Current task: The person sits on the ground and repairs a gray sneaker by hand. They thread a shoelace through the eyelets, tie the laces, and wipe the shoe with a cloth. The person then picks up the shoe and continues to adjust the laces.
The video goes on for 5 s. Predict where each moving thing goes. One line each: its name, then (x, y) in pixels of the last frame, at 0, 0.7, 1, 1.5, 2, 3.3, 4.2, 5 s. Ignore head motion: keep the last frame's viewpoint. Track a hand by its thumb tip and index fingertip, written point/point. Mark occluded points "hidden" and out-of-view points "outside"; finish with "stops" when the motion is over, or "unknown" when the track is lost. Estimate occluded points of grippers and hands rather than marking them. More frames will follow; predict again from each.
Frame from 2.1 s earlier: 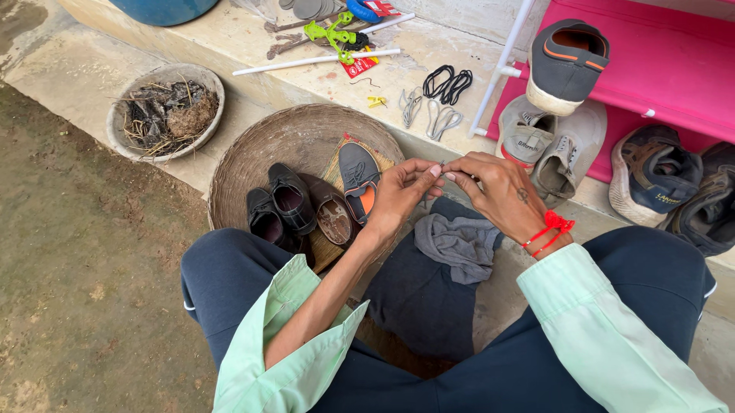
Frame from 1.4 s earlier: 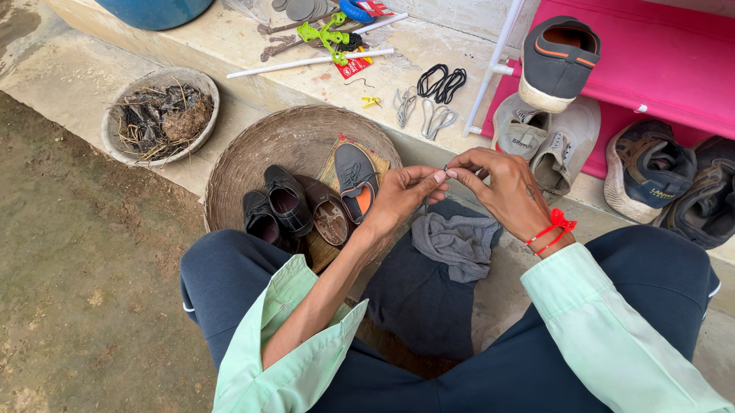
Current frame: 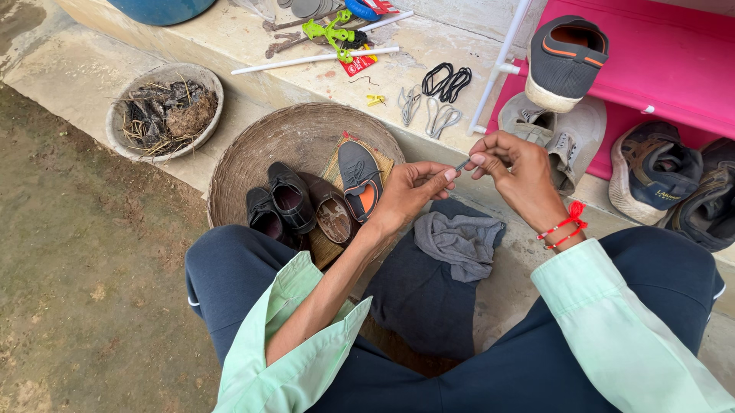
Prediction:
dark gray shoelace: (463, 165) (536, 141) (538, 141) (518, 180) (440, 175) (445, 187) (485, 175) (480, 169)
left hand: (450, 175)/(456, 175) (430, 178)/(428, 177) (406, 169)/(402, 168) (416, 162)/(414, 154) (436, 169)/(437, 161) (421, 141)/(434, 147) (473, 154)/(486, 163) (479, 174)/(484, 183)
right hand: (474, 154)/(471, 153) (657, 92)/(637, 98) (695, 107)/(678, 109) (549, 129)/(550, 120) (446, 178)/(438, 186) (480, 158)/(462, 161) (501, 166)/(496, 161) (487, 170)/(489, 160)

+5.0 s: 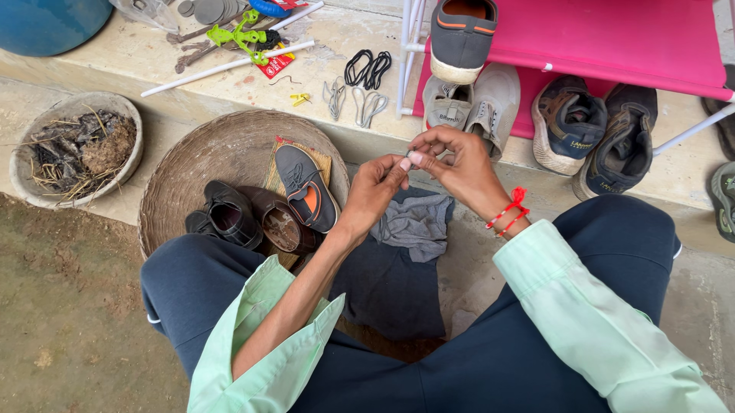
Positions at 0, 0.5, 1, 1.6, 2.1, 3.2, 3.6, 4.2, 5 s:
dark gray shoelace: (408, 158) (401, 151) (398, 150) (404, 158) (370, 173) (379, 170) (382, 181) (386, 174) (389, 182)
left hand: (408, 163)/(416, 171) (394, 155)/(407, 163) (395, 153)/(406, 161) (405, 165)/(409, 173) (360, 141)/(374, 143) (345, 140)/(353, 142) (372, 152)/(381, 162) (383, 172)/(383, 183) (387, 176)/(389, 182)
right hand: (413, 159)/(414, 148) (420, 157)/(413, 145) (412, 162)/(408, 149) (414, 167)/(412, 160) (386, 197)/(392, 182) (412, 146)/(406, 144) (398, 158)/(395, 150) (390, 174)/(382, 155) (389, 180)/(390, 170)

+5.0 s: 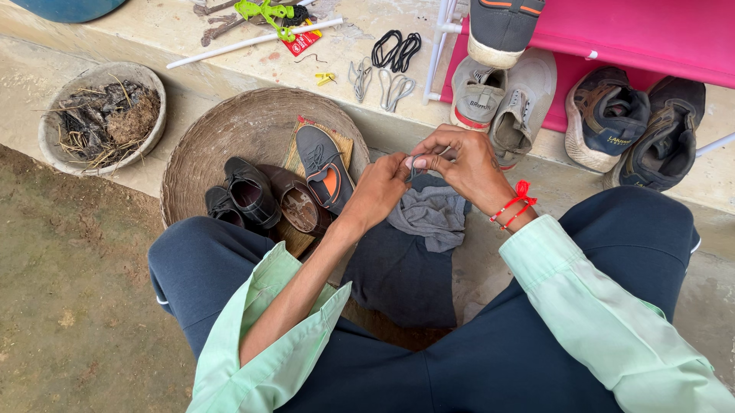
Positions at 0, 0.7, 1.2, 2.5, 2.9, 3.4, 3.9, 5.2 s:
dark gray shoelace: (413, 166) (415, 164) (416, 164) (426, 152) (423, 157) (391, 168) (380, 173) (329, 92)
small yellow clip: (326, 78) (326, 78) (326, 78) (326, 78) (326, 78) (326, 78) (326, 78) (336, 43)
left hand: (412, 160)/(413, 166) (416, 156)/(423, 175) (418, 151)/(431, 170) (400, 139)/(395, 127) (414, 148)/(435, 167) (375, 140)/(388, 140) (360, 135)/(370, 142) (315, 41)/(330, 55)
right hand: (414, 164)/(416, 154) (419, 157)/(417, 151) (423, 154)/(421, 151) (451, 133)/(450, 126) (430, 149)/(428, 140) (415, 185)/(401, 173) (387, 184)/(390, 176) (362, 55)/(355, 63)

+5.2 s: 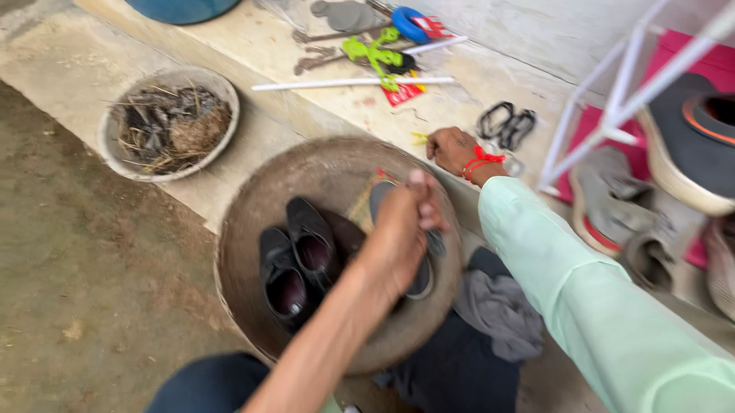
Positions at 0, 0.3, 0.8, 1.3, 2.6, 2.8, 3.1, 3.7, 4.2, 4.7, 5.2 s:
dark gray shoelace: (434, 239) (443, 254) (414, 217) (411, 226) (423, 177) (435, 176) stops
gray sneaker with orange trim: (396, 235) (396, 235) (396, 235) (396, 235) (396, 235) (396, 235) (392, 258) (438, 264) (537, 300) (510, 322) (475, 307)
small yellow clip: (420, 138) (435, 120) (417, 121) stops
thin black twist tie: (409, 111) (413, 140) (419, 188) (416, 209) hidden hidden hidden hidden hidden hidden hidden
left hand: (422, 169)/(436, 185) (430, 188)/(446, 201) (403, 155)/(425, 195) (404, 168)/(413, 211) (380, 166)/(352, 173) (380, 170)/(352, 176) (389, 169)/(362, 169) (406, 183)/(398, 184) (510, 292)/(528, 300) (470, 307)/(495, 317) (448, 318)/(465, 320)
right hand: (443, 152)/(433, 157) (444, 159)/(427, 134) (424, 197)/(411, 178) (418, 211)/(412, 197) (428, 179)/(424, 166) (416, 208)/(413, 202) (406, 270)/(415, 235) (468, 279)/(464, 242) (547, 340)/(556, 292) (520, 390)/(536, 332) (548, 382)/(554, 335)

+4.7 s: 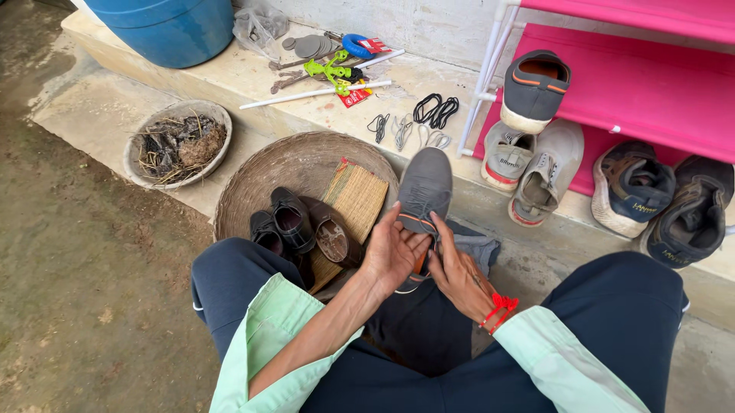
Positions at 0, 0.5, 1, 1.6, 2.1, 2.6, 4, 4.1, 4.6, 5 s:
gray sneaker with orange trim: (421, 209) (391, 203) (368, 216) (365, 214) (364, 197) (387, 219) (380, 217) (377, 217) (367, 200) (354, 220)
light gray cloth: (473, 255) (473, 255) (473, 255) (473, 255) (433, 250) (403, 217) (426, 182) (417, 187) (464, 165) (380, 219)
left hand: (396, 207)/(417, 215) (379, 217)/(392, 217) (363, 234)/(371, 233) (358, 230)/(376, 224) (361, 215)/(371, 214) (373, 207)/(394, 204) (362, 211)/(380, 212) (361, 211)/(379, 211) (381, 207)/(385, 208) (402, 239)/(397, 234)
right hand: (431, 257)/(437, 209) (442, 237)/(444, 204) (422, 242)/(420, 229) (440, 249)/(439, 225) (431, 253)/(452, 241) (411, 249)/(397, 204) (435, 213)/(418, 198) (432, 218)/(415, 199) (464, 191)/(472, 158) (414, 238)/(388, 221)

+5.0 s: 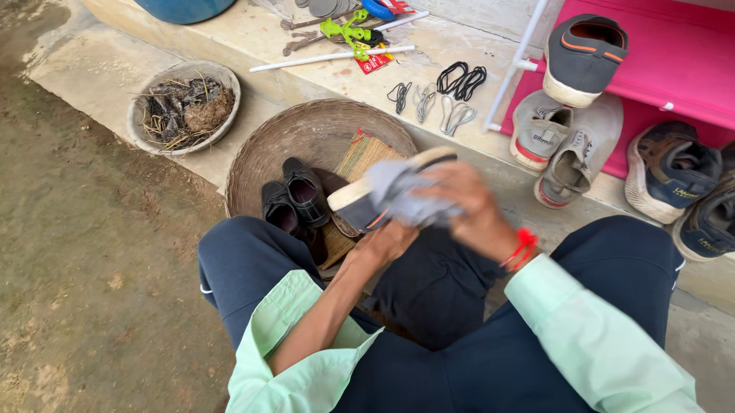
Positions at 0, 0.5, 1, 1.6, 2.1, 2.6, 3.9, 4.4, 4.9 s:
gray sneaker with orange trim: (385, 193) (387, 192) (394, 189) (396, 193) (425, 202) (410, 185) (377, 164) (403, 160) (410, 166)
light gray cloth: (411, 193) (428, 180) (506, 159) (482, 160) (481, 146) (445, 159) (433, 260) (477, 240) (470, 247)
left hand: (428, 215)/(422, 210) (413, 230)/(416, 210) (411, 224)/(417, 209) (424, 205)/(416, 217) (412, 187)/(422, 197) (382, 174)/(398, 180) (349, 167)/(371, 151) (380, 164)/(404, 152) (392, 181)/(405, 175)
right hand: (445, 214)/(419, 195) (465, 202)/(432, 180) (515, 185)/(484, 155) (498, 193)/(470, 159) (481, 180)/(472, 142) (449, 175)/(459, 144) (453, 282)/(426, 260) (481, 236)/(473, 208) (459, 200)/(460, 191)

